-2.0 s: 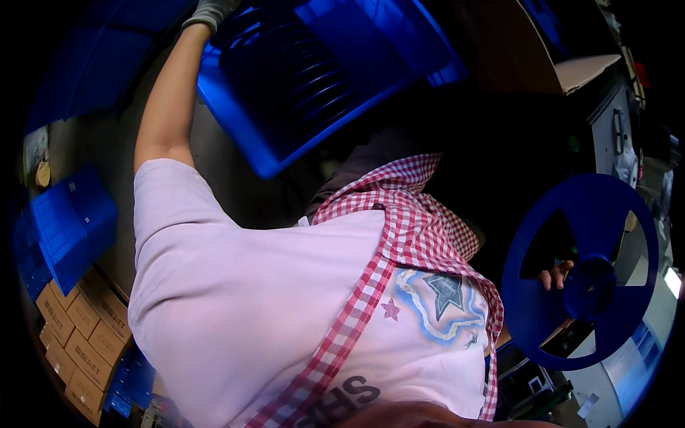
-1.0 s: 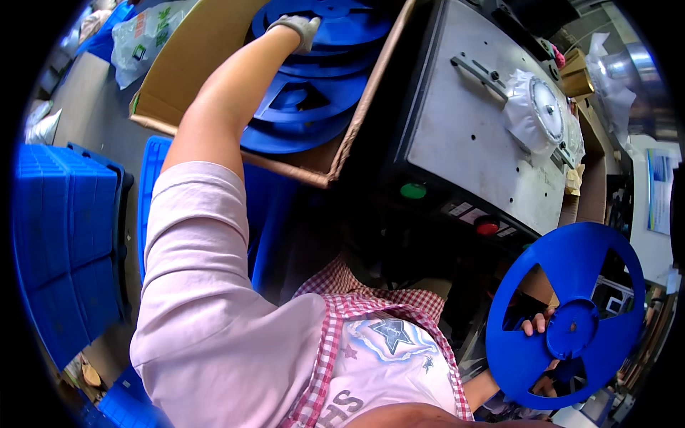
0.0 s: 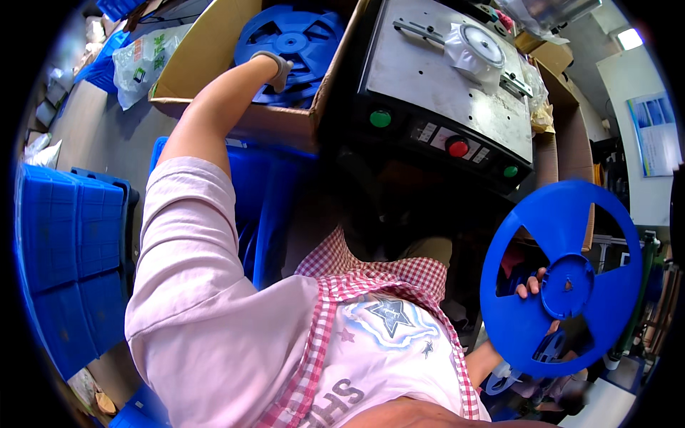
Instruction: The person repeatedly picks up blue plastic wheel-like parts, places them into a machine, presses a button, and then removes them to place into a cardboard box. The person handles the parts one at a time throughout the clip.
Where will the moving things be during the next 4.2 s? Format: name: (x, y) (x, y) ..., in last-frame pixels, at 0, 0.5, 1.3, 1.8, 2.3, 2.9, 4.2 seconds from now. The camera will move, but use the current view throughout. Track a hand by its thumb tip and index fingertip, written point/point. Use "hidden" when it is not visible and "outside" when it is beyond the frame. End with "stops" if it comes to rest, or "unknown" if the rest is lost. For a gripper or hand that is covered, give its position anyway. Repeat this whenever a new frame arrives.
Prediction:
blue reel half with hub: (564, 282) (549, 244) (538, 230) (488, 221) (493, 218) (477, 85) (453, 47)
flat blue reel half: (291, 43) (244, 18) (507, 249) (419, 216) (433, 207) (460, 106) (445, 64)
left hand: (276, 90)/(288, 67) (244, 22)/(252, 2) (470, 249)/(498, 189) (443, 228)/(426, 151) (439, 210)/(429, 150) (436, 64)/(446, 55) (391, 85)/(375, 45)
right hand: (554, 323)/(548, 271) (558, 287)/(529, 232) (521, 232)/(498, 184) (468, 219)/(475, 162) (460, 205)/(466, 156) (500, 90)/(503, 61) (492, 57)/(497, 32)

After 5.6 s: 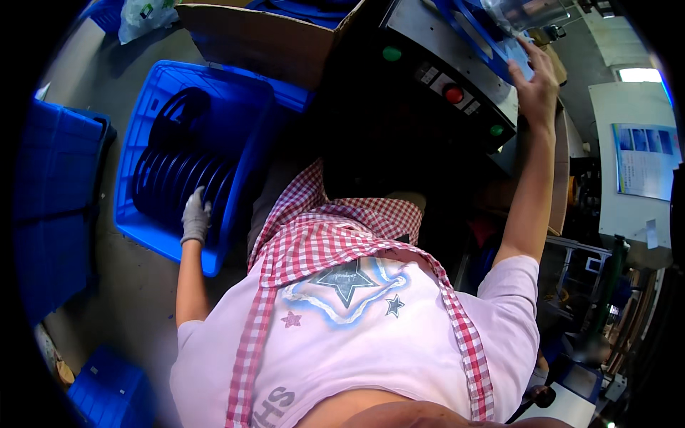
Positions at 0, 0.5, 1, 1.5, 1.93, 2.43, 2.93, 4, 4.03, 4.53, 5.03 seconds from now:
blue reel half with hub: (484, 30) (481, 19) outside (208, 211) hidden hidden hidden hidden hidden hidden hidden
flat blue reel half: (474, 39) (469, 27) (461, 29) (202, 208) hidden hidden hidden hidden hidden hidden hidden
assembled blue reel: (180, 116) (180, 116) hidden hidden hidden (171, 204) (167, 157) (222, 211) stops
left hand: (207, 202)/(202, 186) (224, 226)/(200, 200) (212, 216)/(193, 201) (215, 225)/(198, 211) (188, 180)/(176, 168) (170, 185)/(170, 182) (132, 177)/(133, 168) (208, 214)/(199, 206) (208, 212)/(198, 204) (230, 231)/(223, 219) (225, 241)/(223, 238)
right hand: (511, 59)/(519, 36) (495, 46)/(493, 33) (575, 88)/(560, 70) (216, 201)/(209, 202) (267, 179)/(257, 176) (365, 231)/(359, 222) (201, 121)/(178, 103) (227, 215)/(211, 217) (230, 209)/(214, 208) (308, 181)/(299, 167) (319, 182)/(311, 169)

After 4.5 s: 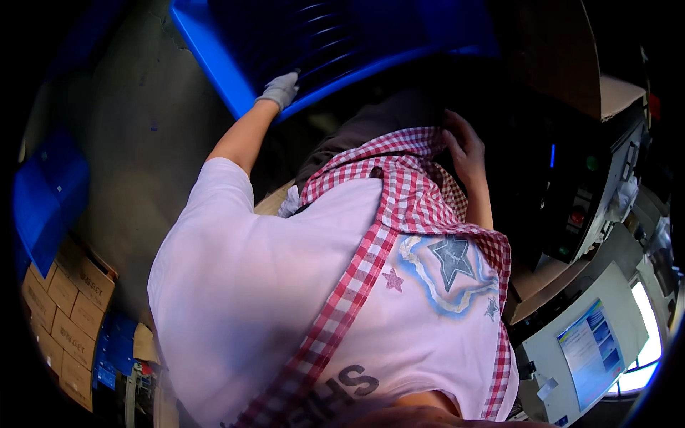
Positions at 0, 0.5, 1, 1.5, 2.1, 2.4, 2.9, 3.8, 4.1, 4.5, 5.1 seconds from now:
blue reel half with hub: hidden hidden hidden hidden hidden hidden (551, 310) (624, 232) (608, 217) (601, 266) (560, 304)
flat blue reel half: hidden hidden hidden hidden hidden hidden outside hidden (643, 83) (608, 27) (559, 283)
left hand: (298, 85)/(300, 69) (285, 91)/(284, 86) (291, 45)/(288, 22) (576, 34)/(594, 33) (591, 31)/(604, 29) unknown
right hand: (445, 131)/(447, 111) (450, 139)/(451, 121) (478, 177)/(485, 163) (563, 309)/(568, 304) (561, 216)/(568, 214) (564, 252)/(565, 254) (543, 340)/(538, 338) (572, 233)/(593, 232) (591, 226)/(612, 230) (587, 278)/(603, 285) (548, 291)/(569, 247)

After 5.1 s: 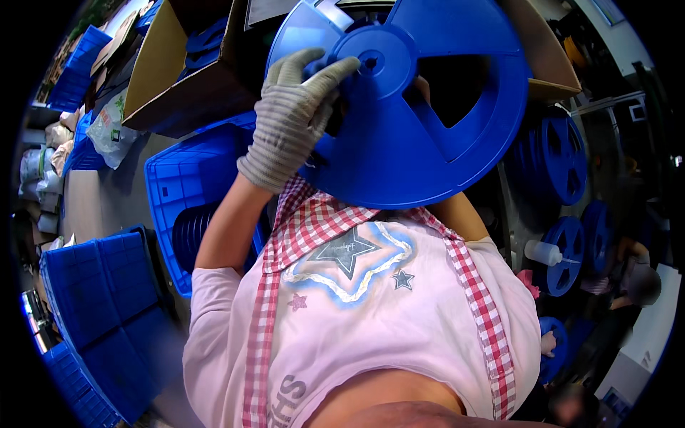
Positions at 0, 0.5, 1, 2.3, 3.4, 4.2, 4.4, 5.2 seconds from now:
blue reel half with hub: (439, 64) (391, 64) (382, 62) (378, 58) outside outside stops
flat blue reel half: (387, 86) (332, 80) (314, 90) (320, 83) outside stops
blue reel half with hub: hidden hidden hidden hidden hidden hidden (536, 61) (518, 65)
left hand: (333, 92)/(353, 59) (323, 95)/(290, 49) (300, 87)/(270, 46) (295, 81)/(277, 40) outside (273, 53)/(251, 16) (275, 54)/(253, 18) (252, 44)/(252, 18)
right hand: (404, 92)/(371, 70) (337, 53)/(332, 24) (326, 62)/(323, 33) (325, 65)/(322, 33) outside (434, 36)/outside (438, 37)/(445, 1) (497, 75)/(503, 71)

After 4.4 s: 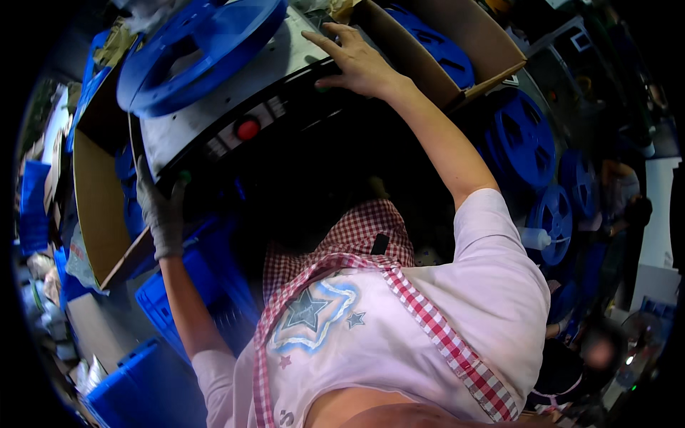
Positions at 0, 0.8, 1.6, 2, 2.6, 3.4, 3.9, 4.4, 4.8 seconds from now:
blue reel half with hub: (201, 48) (201, 48) (157, 69) (143, 360) (151, 320) (151, 323) (167, 314) stops
flat blue reel half: (209, 66) (209, 66) (166, 77) (151, 358) (156, 319) (157, 322) (169, 316) stops
blue reel half with hub: (433, 45) (426, 43) (502, 5) (370, 171) (269, 204) (326, 149) (449, 55) (559, 148) (420, 109)
flat blue reel half: hidden hidden hidden hidden hidden hidden hidden (84, 171) (68, 214)
left hand: (178, 180)/(142, 159) (149, 203)/(135, 179) (113, 104)/(108, 81) (105, 337)/(109, 336) (136, 329)/(133, 326) (137, 333)/(133, 329) (89, 248)/(83, 237) (107, 185)/(98, 171) (65, 211)/(62, 206)
right hand: (317, 77)/(305, 35) (408, 64)/(415, 55) (528, 27)/(495, 21) (298, 133)/(278, 139) (226, 173)/(220, 172) (302, 129)/(273, 135) (511, 93)/(448, 73) (587, 198)/(545, 160) (428, 160)/(396, 113)

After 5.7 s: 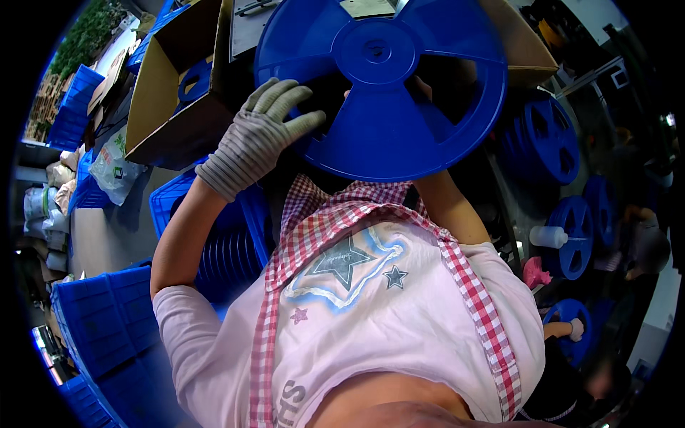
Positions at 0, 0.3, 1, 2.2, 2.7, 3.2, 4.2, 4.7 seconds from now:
blue reel half with hub: (428, 75) (452, 65) (366, 83) (314, 39) outside outside stops
flat blue reel half: (377, 70) (348, 79) (302, 114) (303, 89) outside (321, 9) stops
left hand: (297, 129)/(325, 112) (341, 116)/(304, 56) (299, 104)/(282, 81) (293, 51)/(303, 25) (249, 5)/outside (244, 63)/(222, 43) (280, 158)/(271, 128) (294, 160)/(298, 129)
right hand: (418, 85)/(366, 71) (365, 85)/(351, 51) (325, 87)/(324, 49) (345, 32)/outside outside outside (495, 57)/(500, 35) (530, 54)/(532, 39)

